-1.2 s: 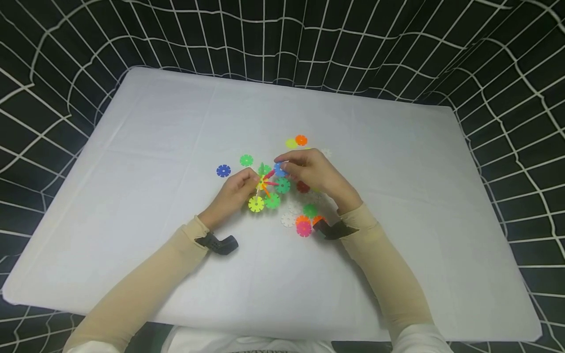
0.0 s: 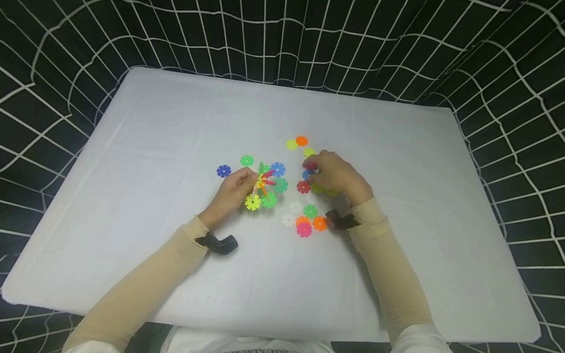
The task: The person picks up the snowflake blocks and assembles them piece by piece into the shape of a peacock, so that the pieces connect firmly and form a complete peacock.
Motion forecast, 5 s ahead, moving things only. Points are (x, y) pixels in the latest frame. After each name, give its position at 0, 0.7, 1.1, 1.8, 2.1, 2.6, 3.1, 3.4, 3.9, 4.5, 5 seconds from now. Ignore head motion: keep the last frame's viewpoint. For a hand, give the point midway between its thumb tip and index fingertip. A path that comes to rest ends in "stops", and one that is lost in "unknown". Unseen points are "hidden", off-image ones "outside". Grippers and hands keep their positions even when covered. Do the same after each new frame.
multicolored snowflake block assembly: (267, 185) (270, 194) (271, 197) (269, 196) (273, 185) (259, 169) (254, 164) (251, 161) (247, 157) stops
light blue snowflake block: (307, 175) (289, 166) (279, 171) (276, 176) (267, 163) (242, 156) (235, 156) (231, 157) (227, 157) (224, 157) (221, 156)
yellow snowflake block: (310, 153) (310, 153) (310, 153) (310, 153) (310, 153) (310, 153) (309, 154) (308, 161) (279, 166) (274, 172) (274, 167)
yellow and white snowflake block section: (253, 201) (254, 208) (254, 211) (252, 209) (263, 206) (266, 189) (267, 181) (267, 176) (262, 171) (259, 169) (261, 165)
left hand: (263, 182) (267, 190) (270, 193) (269, 191) (268, 188) (259, 176) (255, 172) (253, 171) (248, 166) stops
right hand: (312, 173) (294, 163) (283, 165) (278, 169) (294, 158) (317, 160) (313, 161) (313, 163) (286, 168) (281, 180) (282, 175)

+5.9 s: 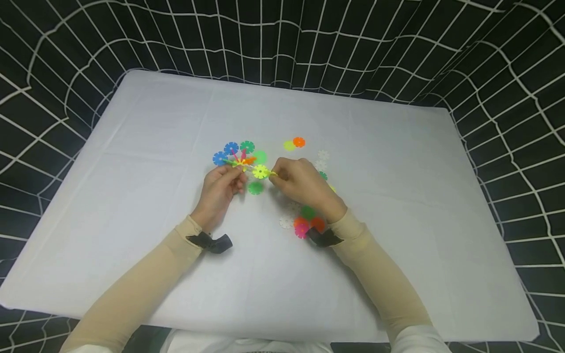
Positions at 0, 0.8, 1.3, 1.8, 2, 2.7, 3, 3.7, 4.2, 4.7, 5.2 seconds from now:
yellow snowflake block: (272, 174) (266, 172) (266, 173) (268, 175) (269, 175) (270, 180) (268, 181) (270, 181) (270, 180) (269, 188) (269, 189)
red snowflake block: (301, 188) (301, 188) (300, 186) (293, 166) (278, 166) (272, 170) (269, 173) (270, 172) (271, 171) (272, 179) (273, 181)
pink snowflake block: hidden hidden hidden hidden hidden hidden hidden hidden (302, 174) (288, 161) (279, 164)
right hand: (279, 180) (302, 174) (306, 189) (292, 175) (280, 170) (274, 173) (272, 176) (278, 171) (309, 171) (294, 167) (282, 168)

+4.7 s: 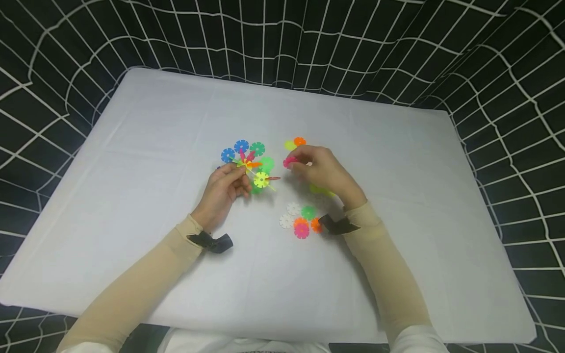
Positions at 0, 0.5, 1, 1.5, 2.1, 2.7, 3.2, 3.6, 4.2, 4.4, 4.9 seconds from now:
pink snowflake block: (290, 161) (280, 163) (279, 165) (278, 162) (277, 161) (277, 161) (276, 160) (276, 159) stops
white snowflake block: hidden hidden hidden hidden hidden (317, 164) (304, 156) (289, 156) (279, 165) stops
right hand: (295, 167) (284, 168) (283, 168) (290, 163) (325, 159) (322, 165) (310, 158) (296, 158) (290, 166) stops

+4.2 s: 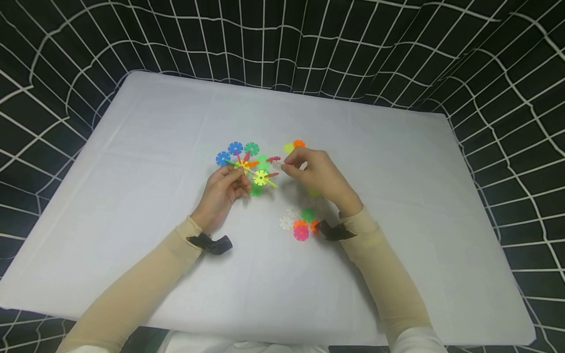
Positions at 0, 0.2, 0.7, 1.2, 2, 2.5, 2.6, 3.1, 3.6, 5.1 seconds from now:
multicolored snowflake block assembly: (245, 162) (245, 163) (247, 163) (247, 165) (249, 166) (256, 175) (256, 175) (256, 176) (255, 175) (252, 170)
light blue snowflake block: (222, 159) (223, 159) (225, 161) (226, 161) (227, 162) (237, 165) (237, 165) (238, 166) (237, 165) (231, 157)
yellow snowflake block: (271, 183) (272, 184) (271, 185) (271, 186) (268, 189) (267, 204) (267, 204) (264, 204) (265, 203) (268, 197)
red snowflake block: (272, 175) (273, 177) (273, 176) (273, 177) (271, 180) (271, 194) (271, 194) (270, 195) (270, 193) (273, 187)
pink snowflake block: (274, 159) (274, 160) (274, 157) (275, 158) (274, 160) (280, 174) stops
white snowflake block: (278, 167) (276, 167) (275, 163) (275, 163) (274, 169) (280, 180) (279, 180) (278, 181) (275, 180) hidden
yellow and white snowflake block section: (260, 177) (261, 179) (261, 179) (260, 180) (259, 181) (259, 193) (259, 193) (257, 193) (257, 192) (260, 187)
right hand: (289, 168) (287, 170) (286, 169) (286, 167) (283, 174) (274, 178) (274, 180) (274, 178) (273, 178) (320, 176)

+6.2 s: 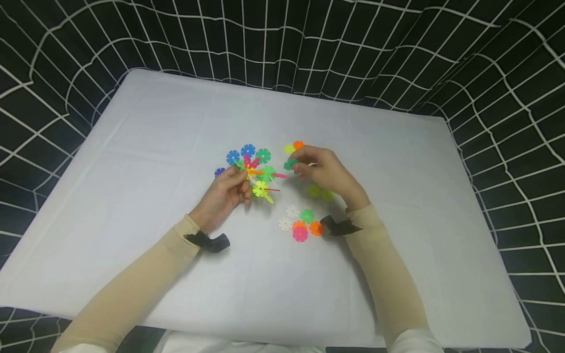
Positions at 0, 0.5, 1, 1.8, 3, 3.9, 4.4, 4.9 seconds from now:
multicolored snowflake block assembly: (253, 171) (255, 172) (254, 172) (251, 172) (252, 173) (249, 168) (240, 153) (242, 154)
light blue snowflake block: (233, 157) (237, 159) (236, 154) (238, 152) (237, 152) (232, 150) (216, 151) (218, 157)
yellow snowflake block: (268, 198) (269, 202) (264, 202) (251, 207) (256, 208) (270, 205) hidden hidden
red snowflake block: (274, 190) (275, 193) (268, 194) (257, 202) (261, 200) (272, 197) hidden hidden
pink snowflake block: (280, 176) (282, 179) (278, 183) (267, 188) (270, 187) (268, 182) (268, 155) (269, 146)
white snowflake block: hidden (276, 186) hidden hidden hidden (260, 188) (265, 172) (270, 155)
dark green snowflake block: (290, 165) (283, 170) (275, 174) (268, 179) (267, 176) (265, 174) (262, 147) (262, 142)
left hand: (247, 177) (252, 179) (252, 176) (251, 172) (250, 172) (247, 170) (241, 166) (248, 168)
right hand: (298, 166) (288, 172) (284, 175) (274, 179) (274, 180) (272, 173) (269, 194) (265, 184)

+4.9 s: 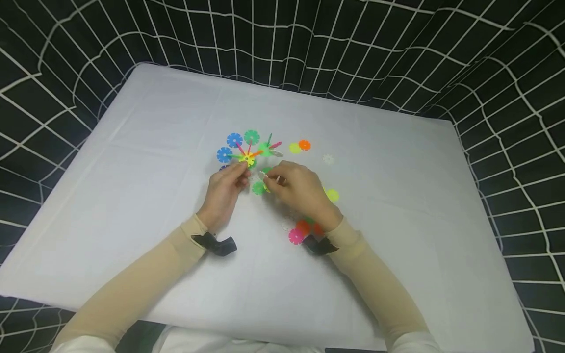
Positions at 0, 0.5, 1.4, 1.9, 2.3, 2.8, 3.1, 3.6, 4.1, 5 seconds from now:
multicolored snowflake block assembly: (248, 152) (255, 158) (255, 163) (255, 162) (257, 164) (268, 174) (273, 181) (263, 166) (245, 152) (246, 151)
light blue snowflake block: (224, 155) (233, 157) (235, 158) (237, 150) (240, 152) (254, 157) (262, 161) (243, 150) (220, 152) (221, 150)
red snowflake block: hidden hidden hidden hidden hidden (277, 199) (277, 199) (277, 199) (273, 194) (265, 184)
pink snowflake block: (275, 145) hidden hidden hidden hidden hidden hidden (287, 180) (273, 151) (276, 150)
dark green snowflake block: (269, 140) (277, 151) (280, 157) hidden hidden hidden hidden hidden (268, 144) (270, 142)
yellow and white snowflake block section: (266, 180) (267, 174) hidden hidden hidden (273, 192) (273, 192) (273, 192) (266, 188) (258, 171)
left hand: (255, 166) (260, 173) (261, 178) (258, 173) (259, 176) (265, 184) (270, 191) (261, 177) (250, 165) (251, 168)
right hand: (271, 183) (273, 178) (269, 176) (266, 179) (267, 180) (279, 164) (270, 178) (285, 158) (276, 189) (269, 176)

